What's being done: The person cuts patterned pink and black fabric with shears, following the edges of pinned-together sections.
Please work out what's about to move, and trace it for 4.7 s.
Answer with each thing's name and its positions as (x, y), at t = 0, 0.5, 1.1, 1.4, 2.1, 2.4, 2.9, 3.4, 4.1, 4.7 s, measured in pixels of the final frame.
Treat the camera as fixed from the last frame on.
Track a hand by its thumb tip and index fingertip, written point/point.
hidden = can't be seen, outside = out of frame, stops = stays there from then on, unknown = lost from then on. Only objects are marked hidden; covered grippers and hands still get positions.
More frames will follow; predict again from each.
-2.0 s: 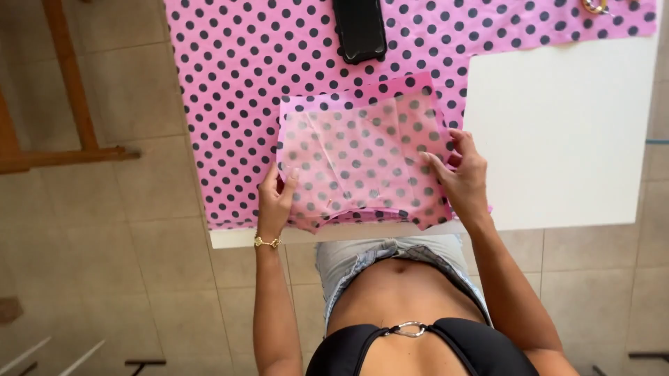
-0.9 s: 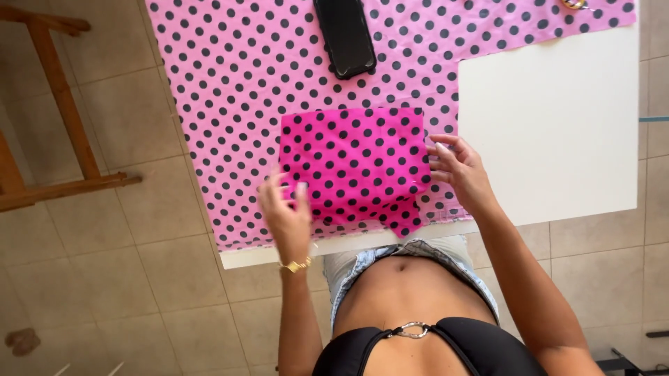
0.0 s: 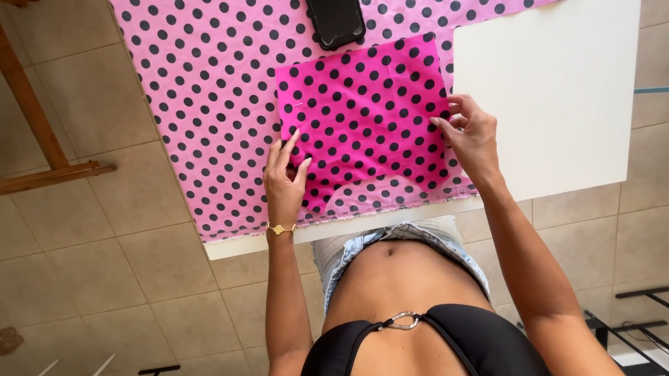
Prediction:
black smartphone: (336, 17) (336, 17) outside outside outside stops
left hand: (309, 159)/(299, 132) (305, 152)/(292, 125) (299, 115)/(282, 91) (304, 118)/(280, 93) (295, 118)/(270, 90) (290, 111)/(266, 86) (292, 107)/(268, 83) (311, 103)/(303, 82) (345, 104)/(327, 70) (375, 132)/(374, 100)
right hand: (433, 118)/(443, 101) (436, 116)/(447, 99) (304, 35)/outside (315, 21)/outside (430, 86)/(453, 53) (429, 79)/(452, 45) (431, 72)/(450, 41) (401, 84)/(411, 56) (373, 95)/(391, 51) (376, 133)/(374, 100)

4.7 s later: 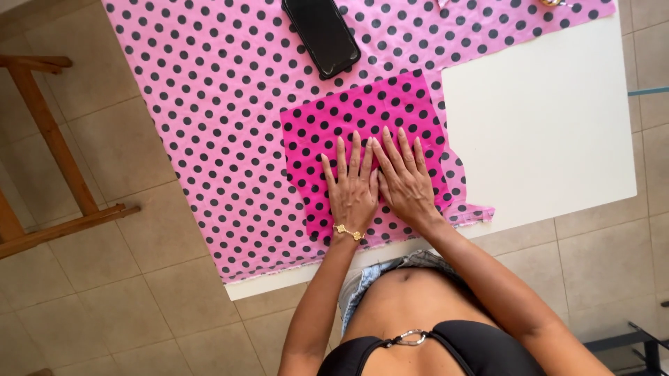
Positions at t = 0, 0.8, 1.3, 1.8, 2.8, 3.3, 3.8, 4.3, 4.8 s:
gold-handled fabric shears: (552, 3) (552, 3) (552, 3) (552, 3) (552, 3) (552, 3) (552, 3) outside outside
left hand: (376, 169)/(372, 140) (354, 185)/(340, 155) (302, 200)/(272, 181) (268, 253)/(246, 241) (311, 235)/(314, 221) (309, 235)/(313, 222) (398, 147)/(387, 113) (392, 147)/(385, 114) (399, 146)/(385, 111)
right hand: (377, 170)/(371, 140) (382, 173)/(381, 141) (469, 176)/(482, 148) (475, 242)/(484, 231) (443, 205)/(440, 202) (448, 209)/(440, 206) (570, 89)/(571, 65) outside outside

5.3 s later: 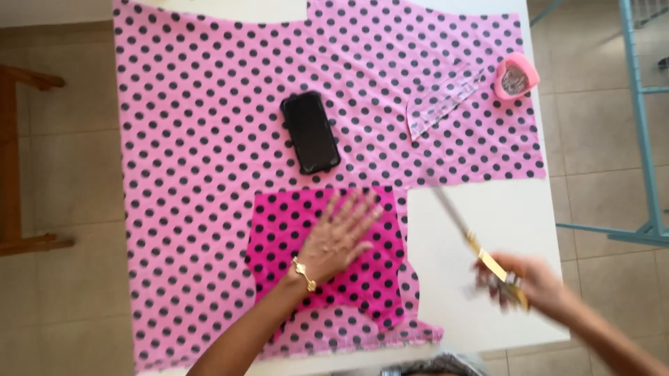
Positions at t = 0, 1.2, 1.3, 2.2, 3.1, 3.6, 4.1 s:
gold-handled fabric shears: (480, 253) (437, 214) (437, 213) (475, 184) (484, 181) (462, 184) (464, 182)
left hand: (375, 245)/(380, 205) (391, 253)/(392, 206) (393, 253)/(392, 205) (395, 257)/(397, 208) (395, 254)/(397, 208) stops
right hand: (490, 285)/(475, 272) (466, 245)/(483, 256) (467, 241)/(482, 255) (528, 189)/(501, 173) (533, 192)/(505, 171) (526, 178)/(495, 170) (512, 175)/(489, 168)

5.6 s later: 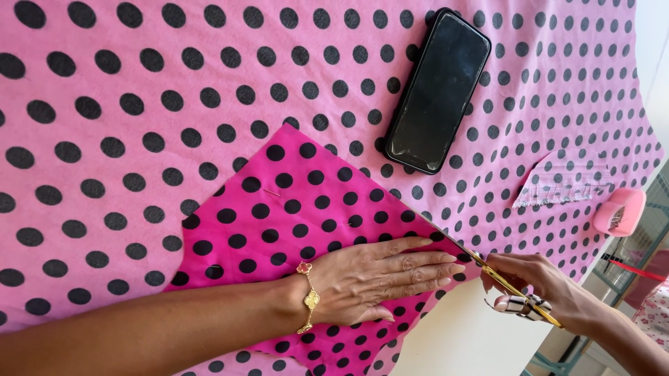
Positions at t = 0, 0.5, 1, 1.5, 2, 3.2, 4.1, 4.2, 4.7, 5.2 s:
gold-handled fabric shears: (487, 269) (480, 261) (471, 251) (463, 242) (456, 231) (441, 220) (431, 203) (431, 200) (425, 199) (421, 190)
right hand: (505, 299)/(489, 259) (508, 295)/(486, 249) (505, 289)/(479, 240) (495, 287)/(467, 236) (484, 277)/(463, 227) (463, 271)/(436, 228) (454, 254)/(437, 199) (457, 247)/(443, 192) (442, 254)/(422, 201) (430, 244)/(421, 216)

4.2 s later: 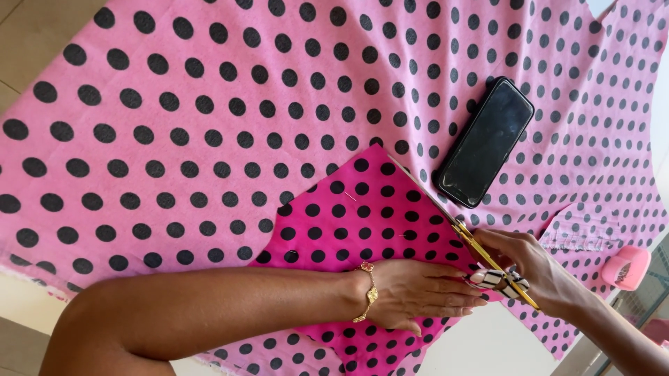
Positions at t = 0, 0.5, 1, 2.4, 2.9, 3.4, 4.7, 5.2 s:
gold-handled fabric shears: (464, 233) (463, 231) (460, 222) (449, 203) (451, 207) (614, 203) (506, 322) (419, 351)
large light pink polka-dot fabric sheet: (416, 113) (416, 113) (416, 113) (416, 113) (416, 113) (416, 113) (420, 96) (415, 56)
left hand: (421, 336)/(472, 315) (422, 336)/(473, 316) (425, 336)/(476, 314) (429, 338)/(479, 312) (428, 337)/(480, 312) (473, 307)/(513, 278) (447, 48)/outside (334, 112)/(350, 45)
right hand: (488, 278)/(473, 228) (480, 280)/(457, 232) (467, 270)/(454, 246) (460, 234)/(470, 248) (471, 247)/(463, 216) (608, 187)/(659, 154) (470, 332)/(490, 299) (388, 365)/(400, 340)

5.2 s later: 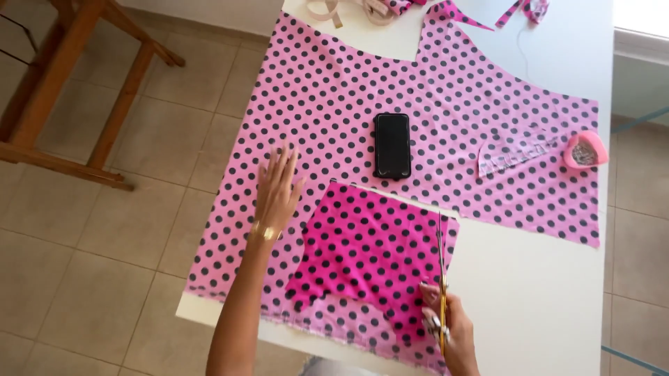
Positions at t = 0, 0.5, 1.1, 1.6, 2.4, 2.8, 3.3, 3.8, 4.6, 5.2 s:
gold-handled fabric shears: (442, 290) (438, 343) (301, 365) outside (259, 339) (259, 341) (257, 345) (259, 347) (259, 345) (261, 338)
large light pink polka-dot fabric sheet: (350, 136) (350, 136) (350, 136) (321, 138) (319, 136) (306, 149) (304, 150) (302, 155) (298, 156) (298, 160)
left hand: (305, 174)/(295, 145) (268, 250)/(263, 224) (259, 309)/(272, 285) (256, 294)/(264, 291) (257, 301)/(260, 303) (257, 298)/(259, 299) (262, 307)/(273, 288) (260, 306)/(260, 299) (261, 306)/(265, 291) (258, 300)/(261, 297)
right hand: (424, 308)/(427, 289) (405, 359)/(414, 348) outside outside (233, 353)/(231, 360) (220, 367)/(230, 371) (215, 373)/(231, 373) outside/(230, 375) (228, 367)/(230, 372) (233, 356)/(229, 368)

